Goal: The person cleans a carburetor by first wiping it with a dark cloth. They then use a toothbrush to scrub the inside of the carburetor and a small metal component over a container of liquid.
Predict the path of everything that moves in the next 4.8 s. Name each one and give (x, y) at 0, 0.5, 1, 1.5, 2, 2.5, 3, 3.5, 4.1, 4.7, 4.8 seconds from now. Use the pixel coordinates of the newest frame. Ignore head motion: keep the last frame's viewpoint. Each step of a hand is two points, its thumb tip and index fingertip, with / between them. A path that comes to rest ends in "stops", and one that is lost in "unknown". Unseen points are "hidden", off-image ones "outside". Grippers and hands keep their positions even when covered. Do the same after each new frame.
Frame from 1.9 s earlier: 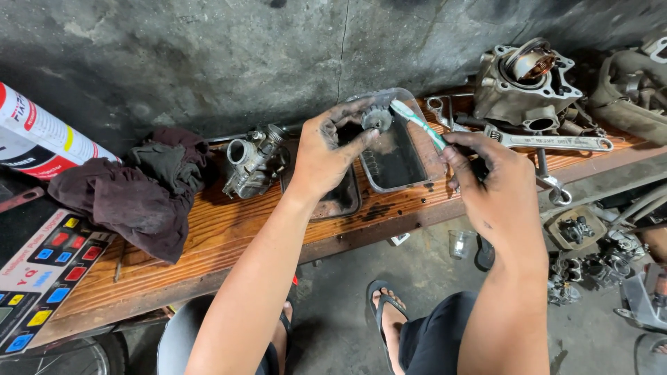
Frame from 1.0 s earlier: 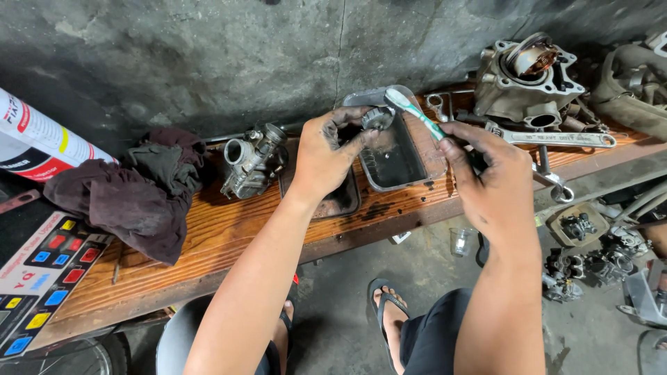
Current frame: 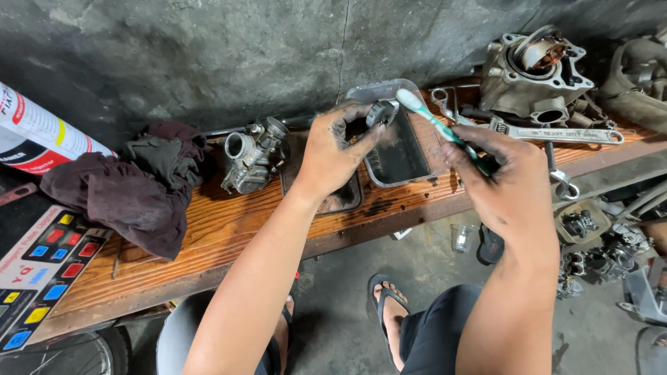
green and white toothbrush: (440, 127) (437, 121) (428, 119) (428, 116) (431, 121) (424, 133) (420, 130) (426, 128) (431, 117) (432, 118) (416, 132)
left hand: (384, 131)/(376, 113) (381, 127)/(377, 116) (378, 124)/(376, 119) (374, 120)/(369, 92) (375, 121)/(376, 99) (380, 128)/(367, 83) (383, 126)/(383, 119) (383, 126)/(373, 119) (374, 120)/(369, 106) (379, 125)/(376, 106) (380, 125)/(379, 105)
right hand: (445, 149)/(446, 133) (439, 145)/(438, 132) (430, 143)/(430, 128) (432, 138)/(434, 124) (443, 143)/(440, 123) (438, 156)/(432, 146) (429, 149)/(428, 125) (437, 144)/(434, 122) (439, 136)/(439, 116) (445, 136)/(442, 114) (429, 146)/(433, 132)

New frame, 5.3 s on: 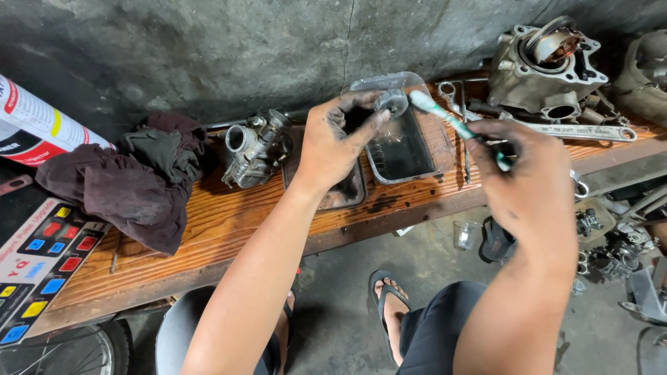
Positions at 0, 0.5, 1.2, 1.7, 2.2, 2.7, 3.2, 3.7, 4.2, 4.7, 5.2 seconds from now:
green and white toothbrush: (457, 125) (430, 122) (448, 114) (412, 141) (448, 122) (442, 125) (416, 133) (452, 121) (429, 114) (435, 119) (403, 143)
left hand: (386, 115)/(379, 100) (388, 119)/(387, 115) (388, 120)/(381, 99) (390, 120)/(382, 94) (386, 120)/(379, 100) (386, 122)/(382, 105) (388, 121)/(383, 96) (387, 118)/(384, 103) (389, 122)/(383, 107) (391, 125)/(387, 111) (378, 112)/(379, 86)
right hand: (475, 144)/(468, 130) (439, 142)/(440, 119) (456, 135)/(455, 114) (427, 163)/(418, 155) (459, 144)/(456, 120) (454, 143)/(450, 123) (432, 153)/(431, 146) (461, 136)/(462, 124) (433, 127)/(436, 111) (439, 132)/(444, 115) (420, 160)/(419, 150)

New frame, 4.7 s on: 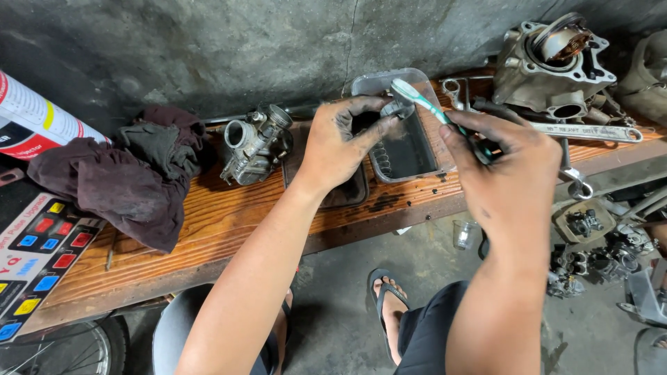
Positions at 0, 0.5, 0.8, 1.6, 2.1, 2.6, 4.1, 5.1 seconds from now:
green and white toothbrush: (441, 117) (406, 141) (449, 130) (439, 124) (442, 117) (436, 122) (424, 131) (447, 116)
left hand: (395, 122)/(390, 108) (382, 108)/(383, 82) (384, 111)/(386, 81) (385, 111)/(376, 70) (392, 127)/(377, 77) (387, 117)/(383, 85) (390, 119)/(385, 93) (388, 120)/(380, 105)
right hand: (444, 130)/(450, 112) (424, 158)/(422, 147) (458, 144)/(456, 129) (453, 146)/(452, 129) (450, 132)/(449, 114) (454, 140)/(448, 132) (435, 149)/(431, 142) (458, 136)/(459, 119)

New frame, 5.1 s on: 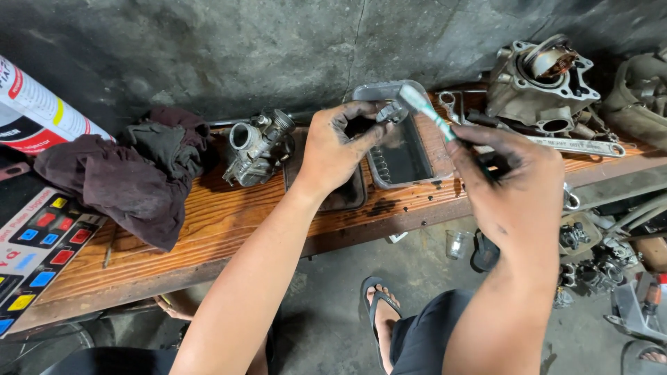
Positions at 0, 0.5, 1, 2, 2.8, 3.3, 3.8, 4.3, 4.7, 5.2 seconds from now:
green and white toothbrush: (443, 125) (418, 131) (446, 128) (434, 128) (441, 132) (433, 117) (435, 117) (426, 116) (443, 119) (434, 115)
right hand: (453, 145)/(454, 129) (428, 148)/(425, 141) (459, 150)/(455, 136) (439, 146)/(443, 128) (451, 147)/(449, 132) (446, 130)/(437, 110) (447, 130)/(439, 110) (439, 129)/(434, 110) (458, 132)/(449, 114) (447, 129)/(440, 109)

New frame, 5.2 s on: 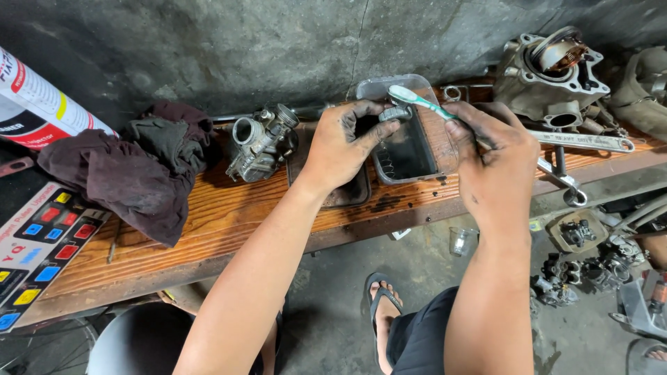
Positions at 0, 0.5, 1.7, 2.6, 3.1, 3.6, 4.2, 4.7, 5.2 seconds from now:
green and white toothbrush: (440, 110) (443, 114) (426, 104) (432, 102) (419, 124) (435, 123) (420, 117) (420, 122) (422, 126)
small round metal carburetor cap: (394, 114) (394, 110) (390, 104) stops
left hand: (397, 125)/(387, 117) (393, 122)/(384, 100) (386, 112)/(373, 66) (384, 111)/(366, 71) (378, 110)/(375, 84) (387, 121)/(377, 80) (390, 119)/(378, 85) stops
right hand: (453, 125)/(446, 104) (459, 126)/(453, 109) (439, 116)/(435, 99) (432, 118)/(437, 105) (437, 142)/(436, 136) (443, 135)/(442, 125) (425, 135)/(431, 127) (426, 141)/(429, 134) (432, 144)/(437, 136)

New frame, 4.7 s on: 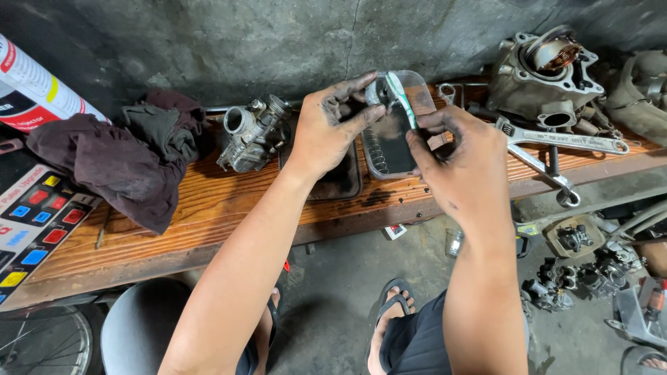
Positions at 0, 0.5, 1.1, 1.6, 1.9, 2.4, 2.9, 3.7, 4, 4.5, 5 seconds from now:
green and white toothbrush: (409, 112) (411, 117) (406, 114) (421, 115) (399, 132) (433, 111) (422, 99) (409, 110) (414, 103) (405, 105) (401, 108)
left hand: (380, 109)/(370, 75) (378, 111)/(374, 76) (377, 110)/(372, 75) (377, 109)/(371, 78) (380, 108)/(375, 90) (377, 105)/(375, 87) (381, 108)/(378, 92) (378, 112)/(372, 102) (379, 111)/(373, 103) (376, 113)/(369, 102) (382, 110)/(373, 107)
right hand: (415, 132)/(418, 125) (420, 135)/(426, 127) (413, 132)/(420, 123) (432, 132)/(430, 123) (418, 149)/(414, 143) (440, 125)/(438, 112) (423, 112)/(425, 99) (411, 123)/(415, 108) (416, 115)/(418, 104) (408, 119)/(411, 106) (404, 122)/(406, 109)

